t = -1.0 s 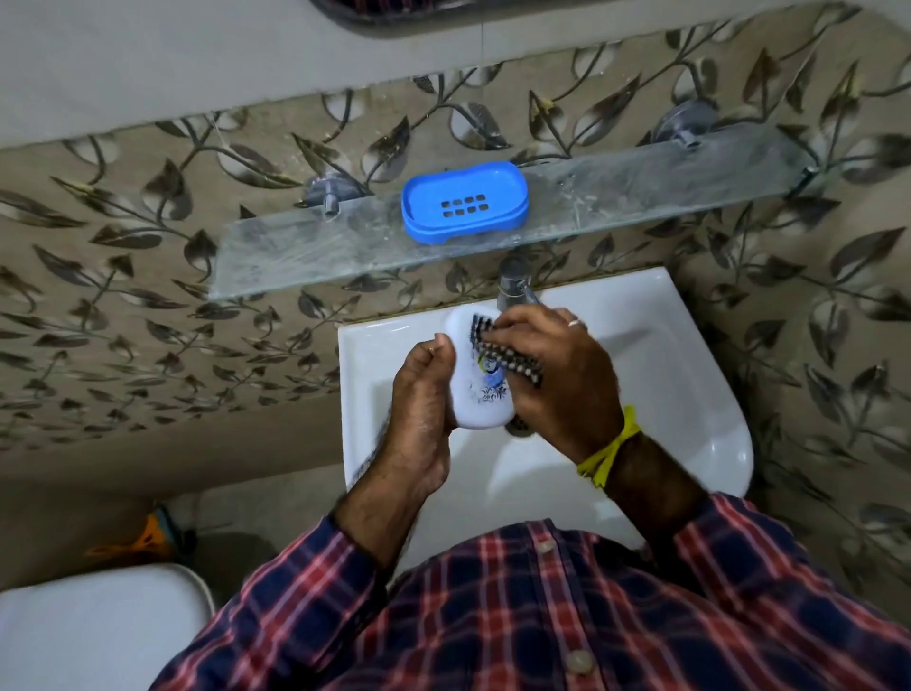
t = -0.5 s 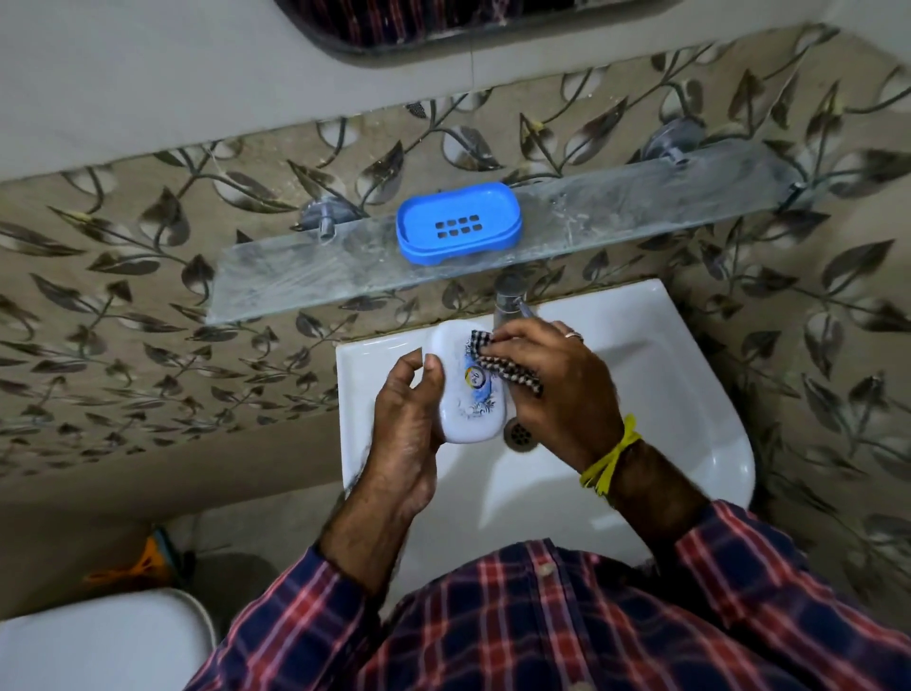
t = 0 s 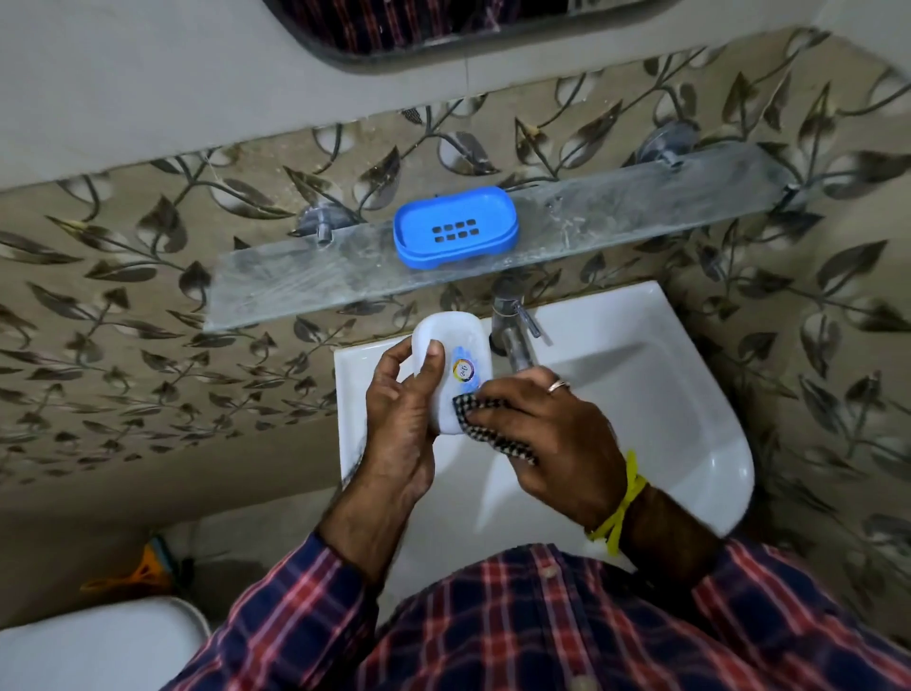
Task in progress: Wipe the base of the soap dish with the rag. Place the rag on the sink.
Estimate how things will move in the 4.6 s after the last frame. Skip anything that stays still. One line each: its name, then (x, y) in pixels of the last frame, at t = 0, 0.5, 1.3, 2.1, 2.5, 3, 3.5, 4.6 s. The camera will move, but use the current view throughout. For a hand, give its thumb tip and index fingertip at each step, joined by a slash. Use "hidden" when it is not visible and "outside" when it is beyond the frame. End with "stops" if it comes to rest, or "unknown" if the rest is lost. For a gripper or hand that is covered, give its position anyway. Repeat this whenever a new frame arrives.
white soap dish lid: (453, 372) (454, 368) (469, 408) (494, 364) (460, 386) (429, 407) (341, 462) (361, 387)
black and white checkered rag: (488, 426) (496, 413) (458, 376) (522, 458) (535, 441) (498, 414) (417, 417) (400, 387)
left hand: (440, 346)/(433, 342) (446, 347)/(428, 332) (487, 387)/(454, 346) (510, 376)/(489, 375) (476, 388)/(458, 389) (439, 395)/(412, 377) (328, 452)/(353, 435) (395, 404)/(346, 347)
right hand: (512, 435)/(475, 413) (519, 421)/(484, 395) (479, 373)/(441, 359) (508, 383)/(513, 388) (504, 381)/(506, 379) (503, 383)/(508, 378) (421, 375)/(429, 379) (471, 252)/(493, 192)

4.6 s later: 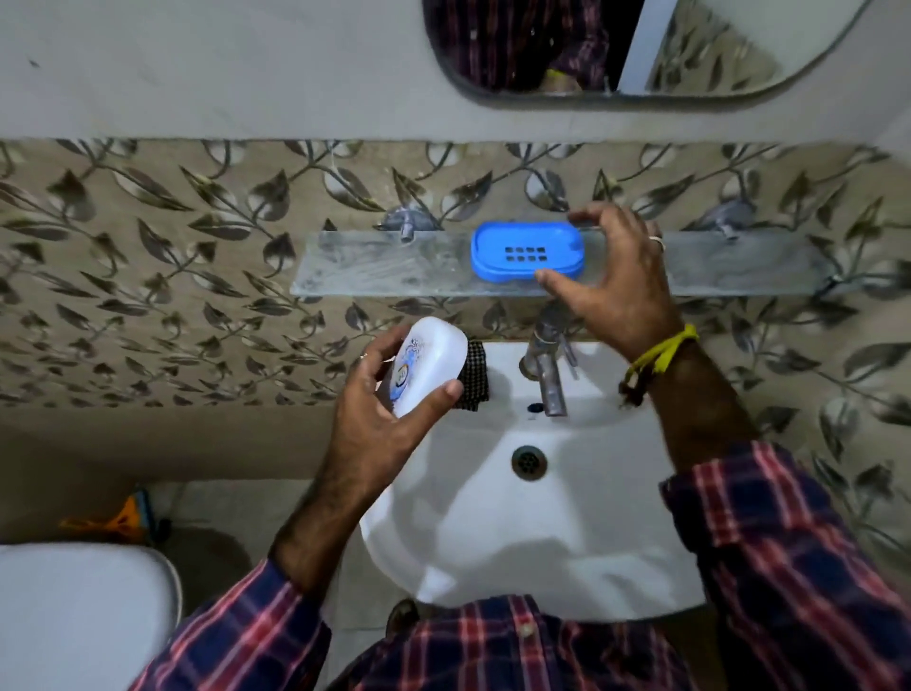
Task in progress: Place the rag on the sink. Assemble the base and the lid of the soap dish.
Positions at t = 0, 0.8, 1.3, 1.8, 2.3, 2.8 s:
white soap dish lid: (426, 369) (505, 279) (540, 358) (517, 374) (543, 277) (562, 242)
blue slotted soap dish base: (527, 251) (554, 307) (556, 368) (536, 383) (546, 303) (551, 281)
left hand: (456, 389)/(416, 332) (521, 257)/(507, 196) (552, 323)/(544, 276) (518, 340)/(523, 303) (555, 323)/(510, 236) (548, 296)/(501, 181)
right hand: (545, 273)/(574, 226) (585, 261)/(585, 231) (570, 308)/(571, 282) (544, 325)/(547, 302) (583, 259)/(591, 252) (587, 279)/(611, 228)

